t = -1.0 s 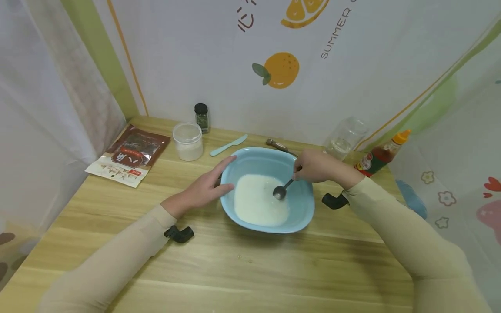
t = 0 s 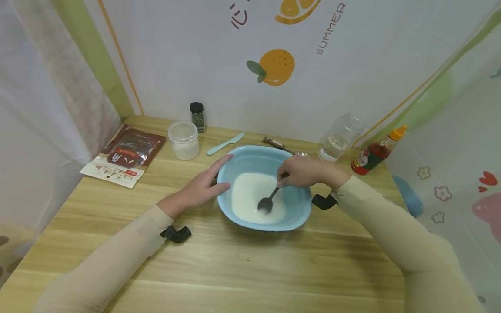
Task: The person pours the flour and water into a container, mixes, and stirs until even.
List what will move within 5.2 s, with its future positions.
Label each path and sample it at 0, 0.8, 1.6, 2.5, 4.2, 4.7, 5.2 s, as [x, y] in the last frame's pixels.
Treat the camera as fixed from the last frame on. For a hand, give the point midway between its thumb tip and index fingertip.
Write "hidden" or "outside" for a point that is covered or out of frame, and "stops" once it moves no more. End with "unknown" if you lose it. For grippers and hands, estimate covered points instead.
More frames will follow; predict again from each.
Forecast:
dark metal spoon: [272, 197] [268, 200] [270, 194] [259, 184] [268, 188] [268, 184] [270, 188]
right hand: [282, 185] [277, 187] [273, 186] [266, 179] [273, 180] stops

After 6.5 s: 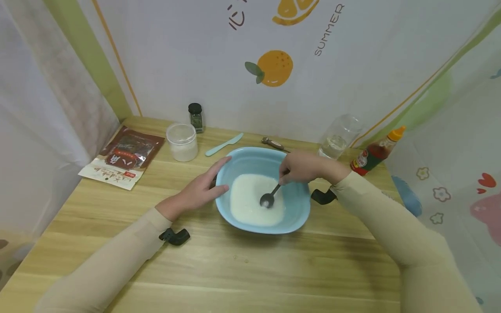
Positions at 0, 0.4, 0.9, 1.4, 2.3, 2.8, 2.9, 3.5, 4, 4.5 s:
dark metal spoon: [273, 192] [269, 194] [257, 192] [258, 187] [288, 182] [285, 189] [287, 193] [286, 202] [285, 205] [284, 197]
right hand: [279, 182] [275, 185] [268, 186] [269, 181] [297, 177] [291, 188] [293, 191] [294, 199] [296, 200] [288, 192]

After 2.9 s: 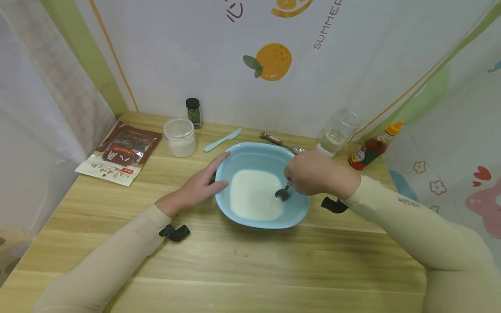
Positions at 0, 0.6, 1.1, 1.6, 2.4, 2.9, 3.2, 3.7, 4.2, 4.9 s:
dark metal spoon: [287, 189] [286, 198] [285, 200] [283, 192] [275, 189] [279, 189] [272, 189] [274, 190] [279, 193] [270, 187]
right hand: [292, 186] [293, 194] [295, 195] [288, 187] [285, 181] [284, 184] [281, 184] [280, 183] [284, 182] [278, 181]

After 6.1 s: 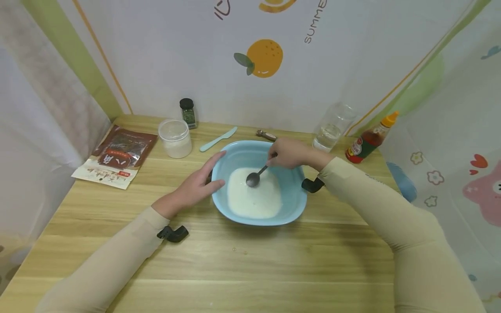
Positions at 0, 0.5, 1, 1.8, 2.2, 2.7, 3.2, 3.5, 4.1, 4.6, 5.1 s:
dark metal spoon: [260, 172] [264, 177] [265, 176] [265, 176] [266, 177] [260, 185] [262, 179] [259, 180] [264, 184] [272, 182] [266, 173]

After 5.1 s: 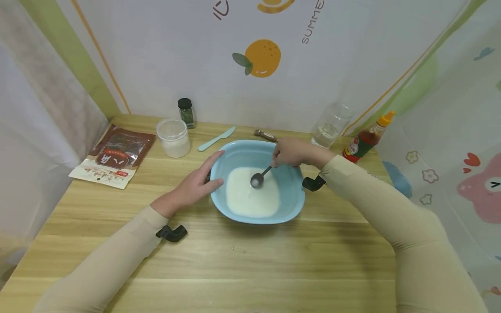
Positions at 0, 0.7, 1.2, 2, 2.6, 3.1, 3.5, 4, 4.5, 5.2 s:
dark metal spoon: [265, 172] [262, 183] [265, 187] [265, 177] [260, 177] [264, 180] [267, 184] [263, 191] [260, 180] [242, 170]
right hand: [274, 169] [269, 176] [271, 176] [272, 170] [270, 173] [272, 173] [274, 174] [273, 179] [270, 173] [252, 165]

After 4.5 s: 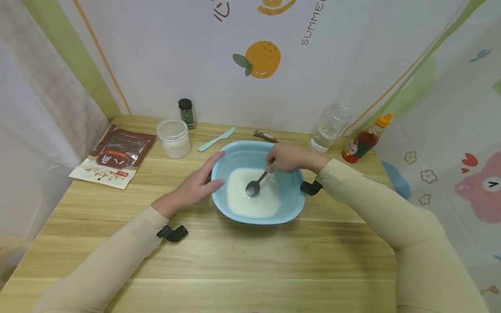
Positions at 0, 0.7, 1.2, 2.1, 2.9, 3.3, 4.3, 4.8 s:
dark metal spoon: [260, 180] [243, 170] [278, 187] [263, 181] [261, 197] [269, 185] [271, 188] [270, 191]
right hand: [270, 173] [252, 165] [283, 177] [271, 176] [268, 185] [273, 176] stops

